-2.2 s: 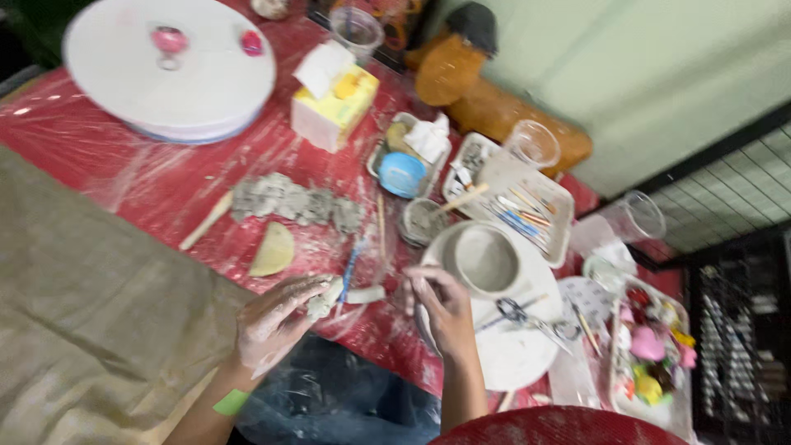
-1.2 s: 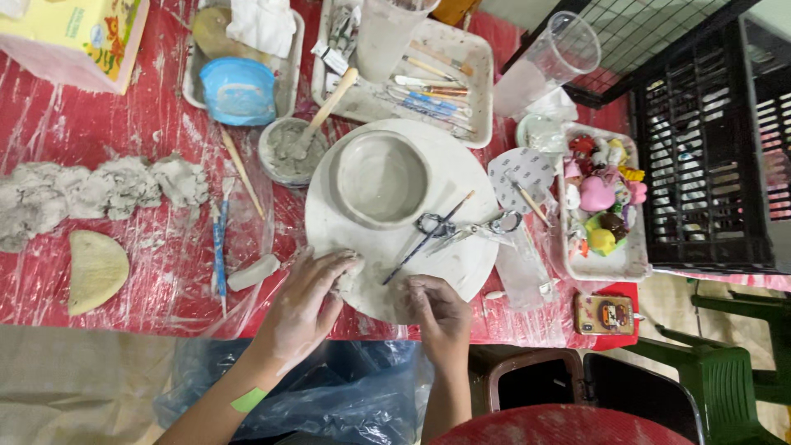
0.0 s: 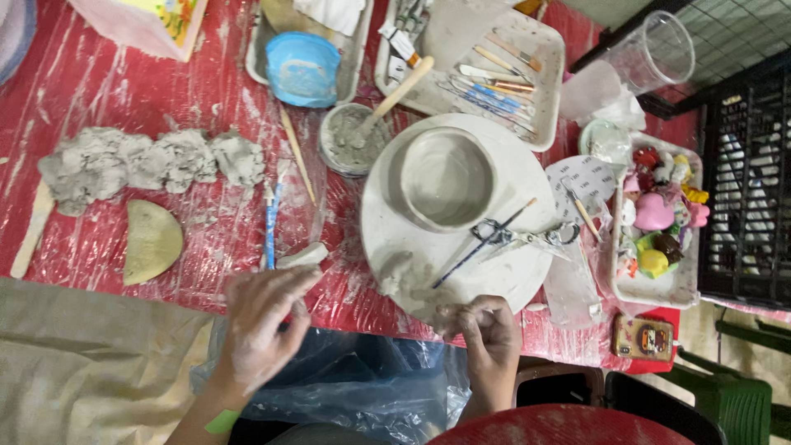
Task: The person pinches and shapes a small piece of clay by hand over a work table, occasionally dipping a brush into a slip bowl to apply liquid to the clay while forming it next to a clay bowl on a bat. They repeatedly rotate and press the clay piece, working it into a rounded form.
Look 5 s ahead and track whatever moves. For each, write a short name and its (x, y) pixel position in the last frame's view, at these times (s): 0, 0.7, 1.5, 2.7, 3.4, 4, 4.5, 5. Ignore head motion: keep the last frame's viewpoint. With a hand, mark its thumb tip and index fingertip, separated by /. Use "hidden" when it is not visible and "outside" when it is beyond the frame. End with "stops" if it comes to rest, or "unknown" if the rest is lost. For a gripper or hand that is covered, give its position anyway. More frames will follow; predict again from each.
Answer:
small grey clay piece: (395, 274) (395, 274) (395, 274) (395, 274) (395, 274) (395, 274) (395, 274) (417, 304)
left hand: (305, 297)/(312, 270) (353, 348)/(346, 333) (355, 329)/(358, 311) (109, 156)/(70, 123) (206, 227)/(115, 188) (381, 323)/(380, 283) (386, 334)/(385, 298) (387, 337)/(387, 301)
right hand: (467, 315)/(470, 308) (368, 344)/(369, 340) (426, 320)/(414, 318) (456, 258)/(452, 246) (439, 285)/(448, 265) (488, 303)/(491, 303) (434, 327)/(437, 316) (430, 321)/(431, 315)

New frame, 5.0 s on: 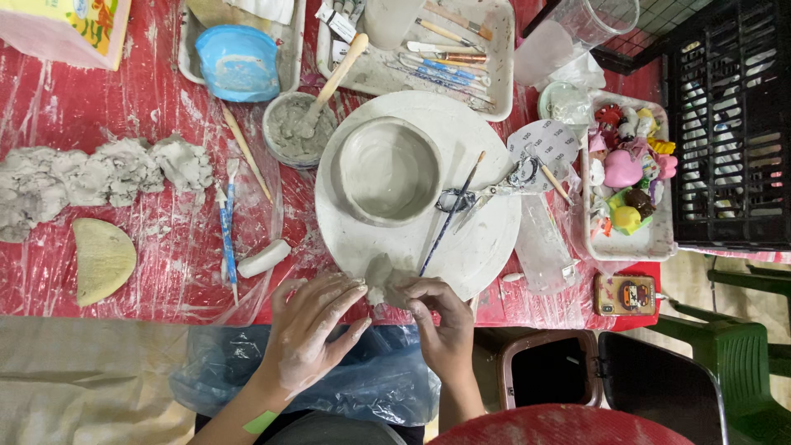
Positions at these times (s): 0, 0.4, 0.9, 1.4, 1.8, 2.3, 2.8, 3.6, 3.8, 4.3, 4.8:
left hand: (366, 320)/(358, 284) (368, 312)/(363, 283) (381, 317)/(380, 300) (380, 320)/(383, 307) (378, 321)/(384, 308) (376, 316)/(374, 301) (378, 318)/(376, 292) (374, 317)/(377, 295) (370, 318)/(381, 304) stops
right hand: (410, 300)/(410, 293) (397, 296)/(394, 286) (397, 305)/(395, 296) (390, 318)/(391, 304) (389, 312)/(393, 301) (392, 309)/(394, 299) (399, 298)/(401, 290) (396, 298)/(397, 290) (396, 302)/(396, 291) stops

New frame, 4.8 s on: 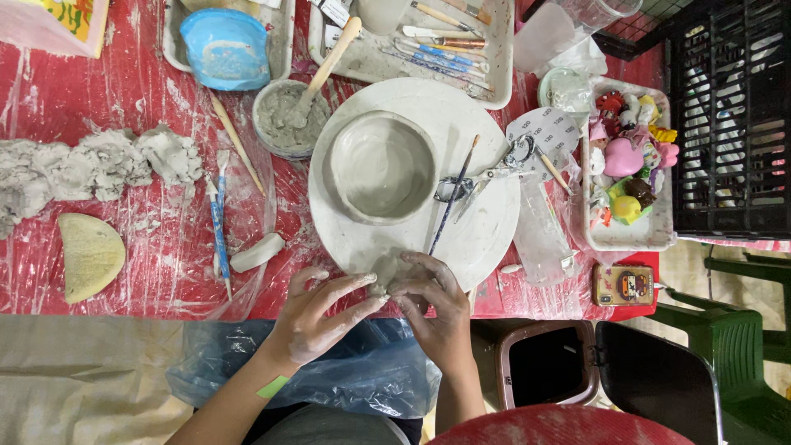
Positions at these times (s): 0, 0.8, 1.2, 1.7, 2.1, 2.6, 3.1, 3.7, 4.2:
small grey clay piece: (386, 273) (397, 288) (405, 291) (408, 293) (410, 291) (410, 291) (411, 291) (411, 291) (402, 287)
left hand: (362, 312)/(381, 299) (382, 318)/(382, 288) (396, 319)/(396, 296) (395, 320)/(399, 303) (398, 322)/(399, 301) (398, 321)/(401, 302) (400, 322)/(404, 299) (401, 323)/(405, 298) (394, 306)/(377, 263)
right hand: (396, 295)/(395, 289) (393, 317)/(402, 305) (424, 321)/(429, 309) (412, 325)/(412, 312) (419, 317)/(426, 305) (418, 317)/(422, 303) (418, 316)/(423, 302) (422, 316)/(427, 303) (416, 312)/(428, 269)

